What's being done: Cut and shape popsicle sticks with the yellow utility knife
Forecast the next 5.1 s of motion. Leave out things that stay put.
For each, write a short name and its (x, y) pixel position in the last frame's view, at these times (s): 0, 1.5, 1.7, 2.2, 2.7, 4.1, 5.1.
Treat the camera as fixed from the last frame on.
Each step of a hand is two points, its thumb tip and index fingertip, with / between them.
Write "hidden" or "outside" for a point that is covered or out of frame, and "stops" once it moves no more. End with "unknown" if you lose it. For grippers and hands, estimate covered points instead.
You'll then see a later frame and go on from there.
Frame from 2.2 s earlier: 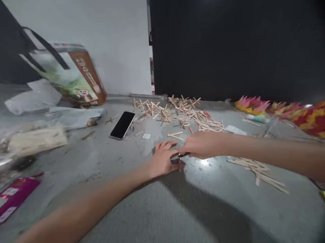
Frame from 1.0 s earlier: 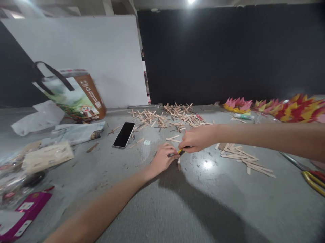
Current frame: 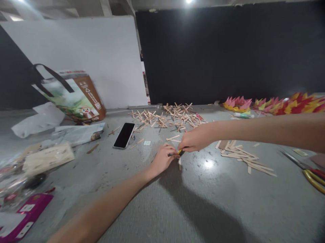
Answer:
yellow utility knife: (182, 151) (183, 150) (183, 151) (184, 150) (184, 150) (200, 164) (193, 161)
wooden popsicle stick: (180, 163) (183, 158) (182, 158) (182, 157) (188, 161) stops
left hand: (180, 155)/(180, 158) (176, 158)/(181, 152) (186, 165)/(182, 152) (188, 167)/(183, 151) (162, 147)/(163, 141) (171, 153)/(174, 145) (171, 153)/(173, 146)
right hand: (185, 149)/(186, 153) (188, 149)/(186, 153) (187, 148)/(188, 150) (192, 146)/(184, 149) (192, 148)/(189, 152) (211, 168)/(195, 163) (207, 166)/(201, 166)

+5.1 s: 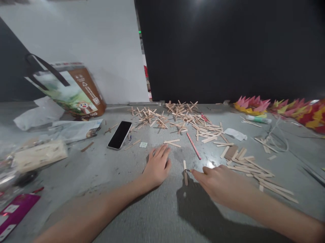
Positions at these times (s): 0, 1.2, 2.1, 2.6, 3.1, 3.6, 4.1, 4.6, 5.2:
yellow utility knife: (192, 172) (193, 174) (193, 173) (194, 177) (193, 178) (191, 170) (191, 169) (191, 170) (186, 168)
left hand: (168, 159)/(171, 150) (167, 144)/(167, 146) (155, 140)/(155, 138) (156, 140)/(157, 138) (155, 141)/(156, 138) (155, 141)/(157, 138) (177, 155)/(176, 151) (189, 188)/(191, 166) (188, 186)/(190, 168)
right hand: (208, 180)/(200, 179) (207, 181)/(197, 178) (206, 183)/(195, 177) (201, 190)/(189, 178) (200, 192)/(188, 179) (202, 174)/(196, 173) (204, 176)/(197, 176) (203, 175)/(196, 174) (198, 167)/(194, 172)

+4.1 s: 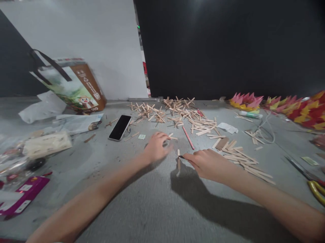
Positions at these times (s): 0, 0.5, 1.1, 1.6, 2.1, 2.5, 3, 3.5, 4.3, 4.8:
yellow utility knife: (184, 157) (184, 158) (180, 156) (178, 155) (177, 155) (178, 155) (178, 155) (177, 154) (176, 155) (181, 151)
left hand: (172, 146)/(171, 143) (182, 173)/(184, 155) (181, 171)/(184, 157) (183, 170)/(183, 153) (180, 171)/(182, 154) stops
right hand: (195, 162)/(189, 163) (194, 162)/(188, 161) (189, 155)/(186, 159) (186, 155)/(184, 158) (189, 154)/(178, 158) (186, 157)/(180, 157) (183, 156)/(180, 157) (186, 153)/(182, 156) (184, 154)/(178, 156) (190, 158)/(178, 159)

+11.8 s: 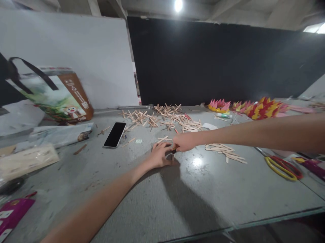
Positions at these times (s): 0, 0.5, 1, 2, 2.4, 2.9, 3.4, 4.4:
yellow utility knife: (175, 149) (185, 152) (191, 149) (188, 146) (187, 146) (188, 151) (184, 152) (185, 153)
left hand: (176, 164)/(175, 153) (178, 167)/(175, 152) (178, 167)/(175, 151) (172, 151)/(169, 154) (175, 158)/(176, 153) (179, 165)/(176, 152) stops
right hand: (178, 150)/(178, 155) (181, 151)/(178, 154) (187, 144)/(182, 144) (189, 146)/(184, 145) (188, 147)/(184, 145) (189, 152)/(180, 151) (184, 152)/(177, 153) (186, 153)/(178, 154)

